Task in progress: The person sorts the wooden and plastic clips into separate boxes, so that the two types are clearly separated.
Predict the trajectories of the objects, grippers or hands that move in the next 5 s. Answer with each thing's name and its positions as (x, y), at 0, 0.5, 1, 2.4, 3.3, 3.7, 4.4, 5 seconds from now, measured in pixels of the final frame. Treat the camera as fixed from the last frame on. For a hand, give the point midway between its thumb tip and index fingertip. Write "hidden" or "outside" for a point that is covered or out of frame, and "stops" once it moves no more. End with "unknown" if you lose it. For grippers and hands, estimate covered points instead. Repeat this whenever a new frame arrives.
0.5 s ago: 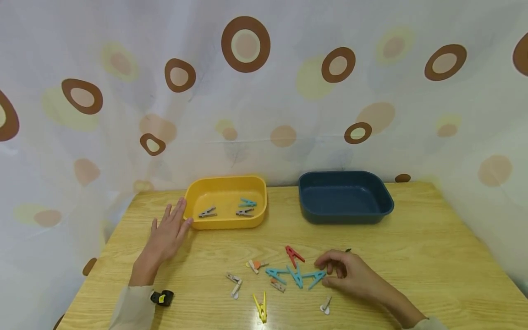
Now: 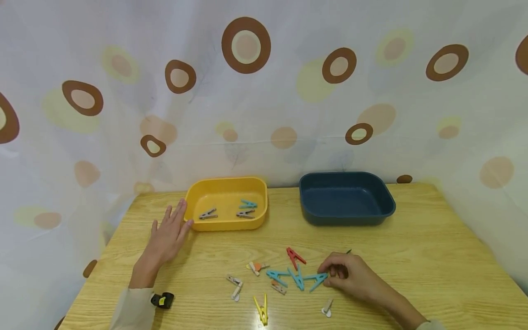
light blue plastic clip: (318, 280) (317, 280) (314, 271) (277, 237) (253, 220) (240, 211) (220, 204) (213, 200)
right hand: (324, 275) (325, 274) (321, 265) (286, 234) (262, 217) (251, 208) (233, 201) (225, 198)

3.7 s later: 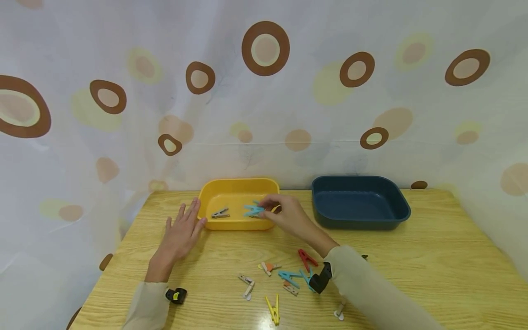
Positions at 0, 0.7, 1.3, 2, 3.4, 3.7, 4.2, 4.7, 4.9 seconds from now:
light blue plastic clip: (254, 211) (235, 203) (227, 199) (223, 196) (221, 204) stops
right hand: (264, 209) (246, 201) (238, 198) (234, 195) (231, 194) (236, 193) (251, 196) (266, 207) (273, 211)

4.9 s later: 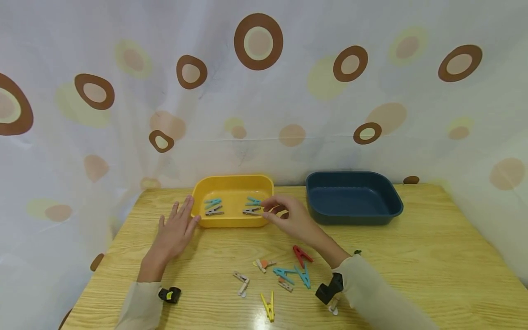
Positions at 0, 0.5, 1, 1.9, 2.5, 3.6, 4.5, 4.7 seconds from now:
red plastic clip: (300, 255) (300, 255) (300, 255) (302, 252) (303, 246) (301, 244) (284, 233) (281, 228)
right hand: (267, 209) (284, 222) (293, 235) (304, 248) (309, 244) (312, 243) (297, 232) (293, 227)

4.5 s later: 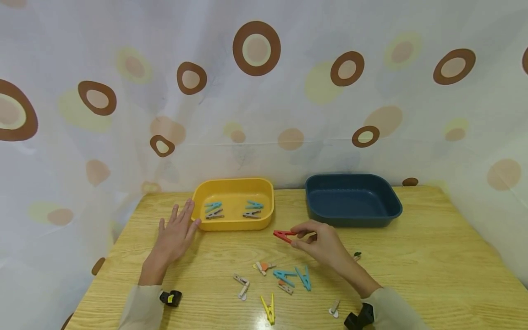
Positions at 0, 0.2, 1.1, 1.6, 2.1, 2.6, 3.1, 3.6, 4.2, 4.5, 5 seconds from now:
red plastic clip: (283, 236) (280, 231) (260, 209) (244, 207) (236, 206) (232, 204) (231, 208) stops
right hand: (296, 235) (292, 230) (272, 209) (258, 206) (249, 204) (244, 203) (241, 205) (241, 202) (248, 200) (254, 202) (265, 212)

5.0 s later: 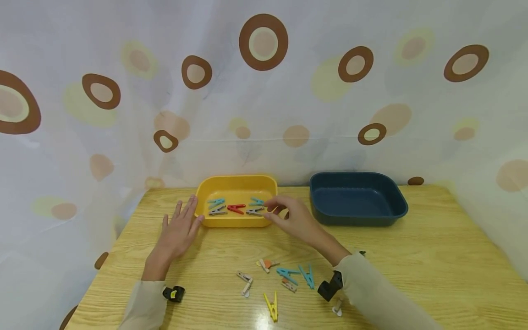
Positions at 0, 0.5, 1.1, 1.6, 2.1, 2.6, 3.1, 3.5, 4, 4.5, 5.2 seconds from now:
light blue plastic clip: (309, 278) (309, 278) (309, 278) (309, 278) (309, 278) (312, 271) (312, 269) (313, 270) (311, 265) (299, 252) (283, 234)
right hand: (270, 210) (283, 226) (298, 245) (309, 262) (311, 271) (317, 266) (319, 267) (321, 267) (318, 262) (308, 250) (292, 233)

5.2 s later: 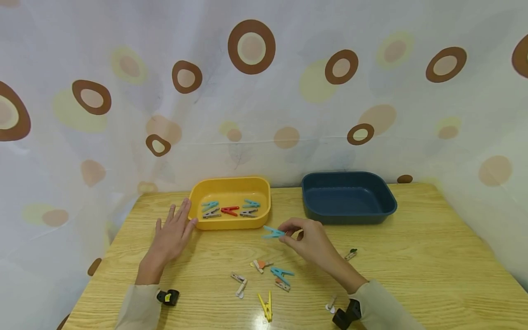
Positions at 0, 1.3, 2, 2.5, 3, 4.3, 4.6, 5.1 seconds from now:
light blue plastic clip: (275, 234) (251, 208) (242, 197) (234, 194) (232, 194) (233, 201) stops
right hand: (284, 232) (261, 207) (252, 196) (244, 194) (241, 194) (244, 187) (247, 189) (260, 200)

